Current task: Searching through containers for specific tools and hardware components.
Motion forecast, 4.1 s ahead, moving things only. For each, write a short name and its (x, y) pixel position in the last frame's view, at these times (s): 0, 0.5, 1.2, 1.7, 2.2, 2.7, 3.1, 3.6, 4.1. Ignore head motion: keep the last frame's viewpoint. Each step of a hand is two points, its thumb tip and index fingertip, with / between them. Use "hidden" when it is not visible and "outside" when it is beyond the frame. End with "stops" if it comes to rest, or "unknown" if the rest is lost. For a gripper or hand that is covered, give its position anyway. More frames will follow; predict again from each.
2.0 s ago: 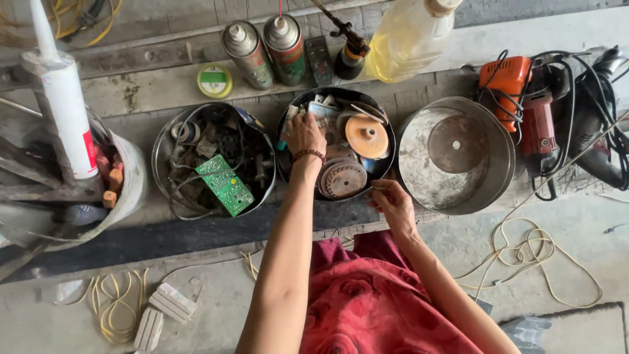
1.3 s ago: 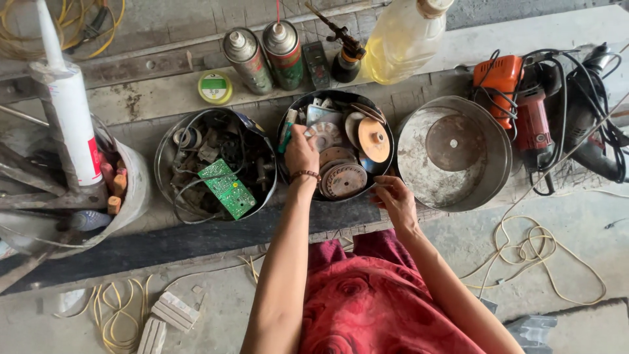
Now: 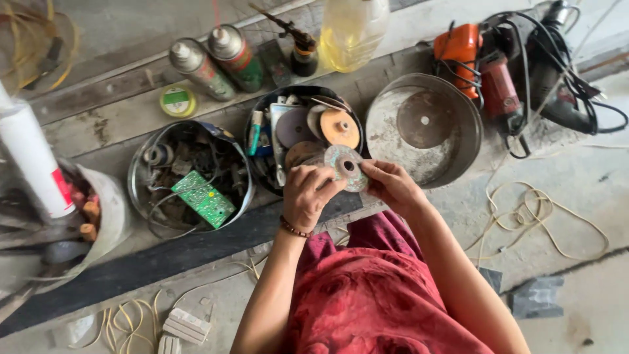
small grey-green grinding disc: (347, 166) (414, 153) (410, 170) (416, 167) (416, 167) (416, 167) (416, 167) (416, 167) hidden
orange polishing disc: (340, 129) (340, 129) (340, 129) (340, 129) (340, 129) (343, 132) (342, 137) (370, 137) (406, 157)
left hand: (337, 185)/(344, 181) (341, 164)/(349, 159) (341, 170)/(346, 164) (341, 169)/(346, 163) (346, 146)/(341, 136) (341, 143)/(323, 138) (334, 151)/(317, 144) (362, 154)/(348, 144) (342, 157)/(328, 140)
right hand: (367, 164)/(359, 167) (424, 156)/(425, 154) (410, 169)/(418, 162) (414, 167)/(415, 157) (396, 167)/(396, 150) (379, 148)/(379, 139) (354, 139)/(356, 127) (372, 141)/(382, 136) (404, 156)/(415, 154)

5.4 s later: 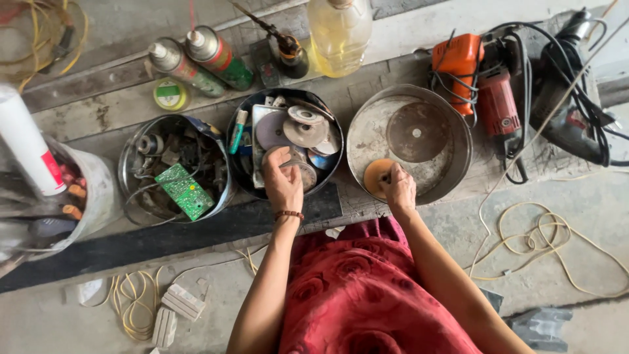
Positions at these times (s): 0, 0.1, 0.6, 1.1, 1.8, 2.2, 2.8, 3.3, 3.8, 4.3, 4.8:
beige disc with raised hub: (305, 131) (305, 131) (306, 129) (299, 144) (240, 161) (241, 161) (238, 161) (246, 158) (239, 155) (269, 162) (274, 168)
rusty speckled cup wheel: (305, 176) (305, 176) (305, 176) (305, 176) (305, 176) (291, 187) (284, 188) (281, 188) (286, 181) (333, 155) (383, 148)
left hand: (296, 165)/(284, 148) (298, 160)/(285, 143) (301, 133)/(281, 124) (291, 149)/(282, 140) (237, 167)/(225, 160) (237, 166)/(226, 158) (233, 168)/(223, 160) (240, 167)/(230, 156) (232, 165)/(221, 156) (256, 167)/(246, 154) (266, 171)/(252, 156)
right hand: (380, 181)/(391, 174) (379, 181)/(391, 173) (355, 160)/(360, 154) (344, 165)/(345, 158) (300, 178)/(300, 154) (297, 189)/(300, 179) (292, 190)/(293, 184) (287, 184)/(289, 177) (295, 177)/(297, 174) (354, 160)/(352, 166) (393, 164)/(392, 163)

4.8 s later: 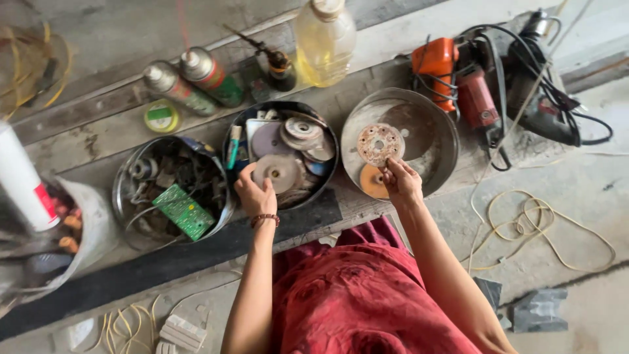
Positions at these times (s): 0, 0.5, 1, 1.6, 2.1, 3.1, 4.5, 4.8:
rusty speckled cup wheel: (379, 145) (407, 138) (404, 132) (407, 125) stops
left hand: (268, 177)/(253, 164) (315, 148)/(308, 127) (343, 144)/(346, 126) (343, 143)/(344, 124) (322, 155)/(320, 137) (301, 177)/(270, 140) (204, 161)/(230, 136) (192, 164)/(234, 138)
right hand: (391, 159)/(389, 158) (411, 153)/(410, 153) (410, 144)/(417, 140) (411, 145)/(415, 152) (421, 142)/(432, 142) (325, 184)/(323, 177) (316, 187)/(318, 181) (295, 181)/(297, 176)

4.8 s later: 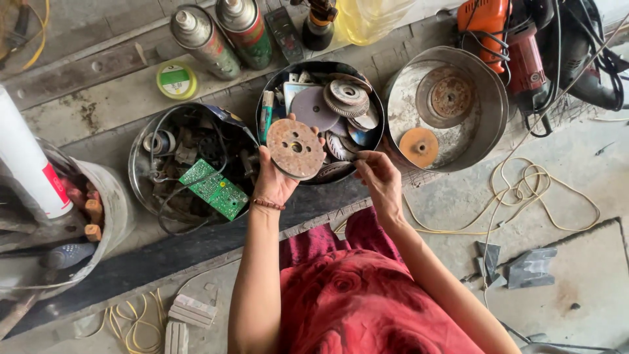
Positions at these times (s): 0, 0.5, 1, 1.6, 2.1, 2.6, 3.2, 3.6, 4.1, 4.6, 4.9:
beige disc with raised hub: hidden hidden hidden hidden hidden hidden hidden hidden (443, 113) (459, 118) (470, 120)
grey segmented turbo cup wheel: hidden hidden (379, 167) (445, 132) (449, 100) (450, 96) stops
rusty flat disc with holes: (296, 148) (323, 151) (371, 159) (402, 144) (445, 114) (457, 106) (446, 109) (442, 108) (437, 112) (433, 115) (429, 113)
left hand: (259, 149)/(293, 116) (299, 150)/(316, 125) (363, 149)/(372, 133) (390, 124)/(401, 115) (432, 87)/(443, 91) (449, 81)/(450, 84) (443, 85)/(434, 88) (453, 96)/(426, 94) (427, 113)/(418, 95) (441, 113)/(431, 104) (428, 112)/(421, 105)
right hand: (359, 164)/(359, 157) (328, 184)/(331, 155) (385, 190)/(387, 163) (469, 147)/(460, 142) (454, 114)/(453, 119) (457, 114)/(454, 111) (483, 106)/(472, 97) (458, 120)/(450, 106) (468, 118)/(453, 121) (469, 125)/(466, 119) (481, 128)/(479, 128)

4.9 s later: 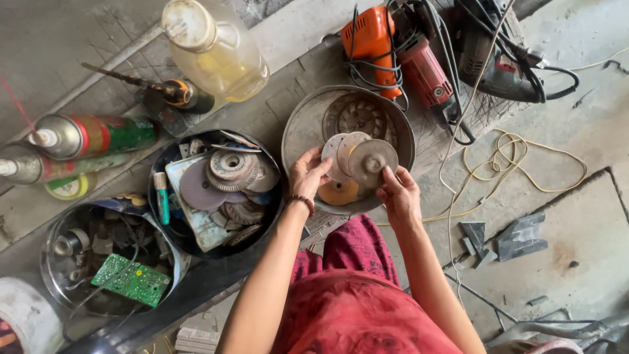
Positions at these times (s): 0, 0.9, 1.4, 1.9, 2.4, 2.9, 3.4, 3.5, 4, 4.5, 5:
beige disc with raised hub: (374, 163) (388, 165) (399, 159) (382, 159) (262, 219) (179, 276) (178, 279) (180, 278) (202, 263) (189, 265) (175, 272)
brown disc with yellow center: (353, 152) (363, 123) hidden hidden hidden hidden hidden hidden hidden hidden hidden
rusty flat disc with holes: (335, 157) (340, 139) (360, 126) stops
pink sanding disc with pale back: (231, 164) (231, 164) (231, 164) (231, 164) (231, 164) (232, 167) (250, 179) (250, 189) (239, 225) (218, 232) (204, 240)
small worn grey-brown disc: hidden hidden hidden hidden hidden hidden hidden hidden hidden (239, 206) (211, 191)
left hand: (331, 161)/(326, 150) (335, 141)/(323, 133) (346, 131)/(339, 119) (343, 134)/(344, 124) (243, 219)/(255, 188) (156, 276)/(162, 242) (153, 279)/(163, 244) (156, 278)/(165, 243) (172, 258)/(196, 226) (191, 261)/(185, 232) (175, 270)/(166, 243)
right hand: (387, 169)/(385, 169) (399, 173)/(399, 171) (416, 175)/(412, 169) (395, 176)/(394, 171) (290, 218)/(284, 213) (218, 199)/(217, 182) (250, 193)/(250, 200) (253, 204)/(250, 208) (247, 237)/(245, 230) (236, 218)/(238, 204) (225, 199)/(214, 184)

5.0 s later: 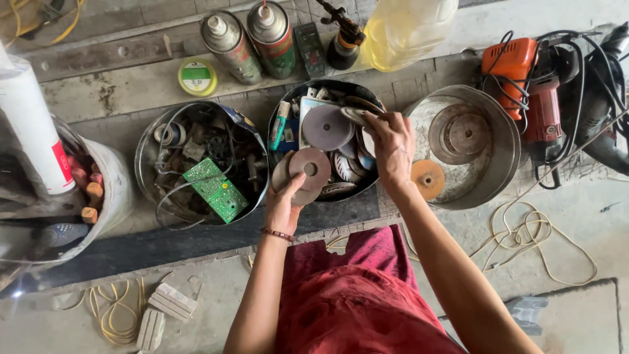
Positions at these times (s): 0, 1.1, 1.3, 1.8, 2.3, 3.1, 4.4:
beige disc with raised hub: (294, 180) (315, 182) (316, 179) (316, 184) (324, 179) (338, 171) (306, 175)
pink sanding disc with pale back: (310, 169) (328, 166) (334, 163) (327, 156) (320, 148) (344, 152) hidden
ribbed grey flap disc: (362, 118) (368, 153) (374, 153) (335, 165) (338, 176) (426, 169) (330, 178)
small worn grey-brown disc: (358, 119) (368, 159) (372, 161) hidden hidden (362, 166) hidden
left hand: (302, 175)/(292, 152) (321, 173)/(316, 149) (322, 172)/(318, 150) (312, 167)/(316, 151) (304, 162)/(326, 156) (353, 169)/(348, 145) (326, 182)/(315, 153)
right hand: (365, 132)/(367, 113) (394, 171)/(390, 170) (390, 175)/(396, 173) (343, 187)/(351, 181) (324, 220)/(351, 192) (403, 188)/(456, 157) (331, 206)/(351, 153)

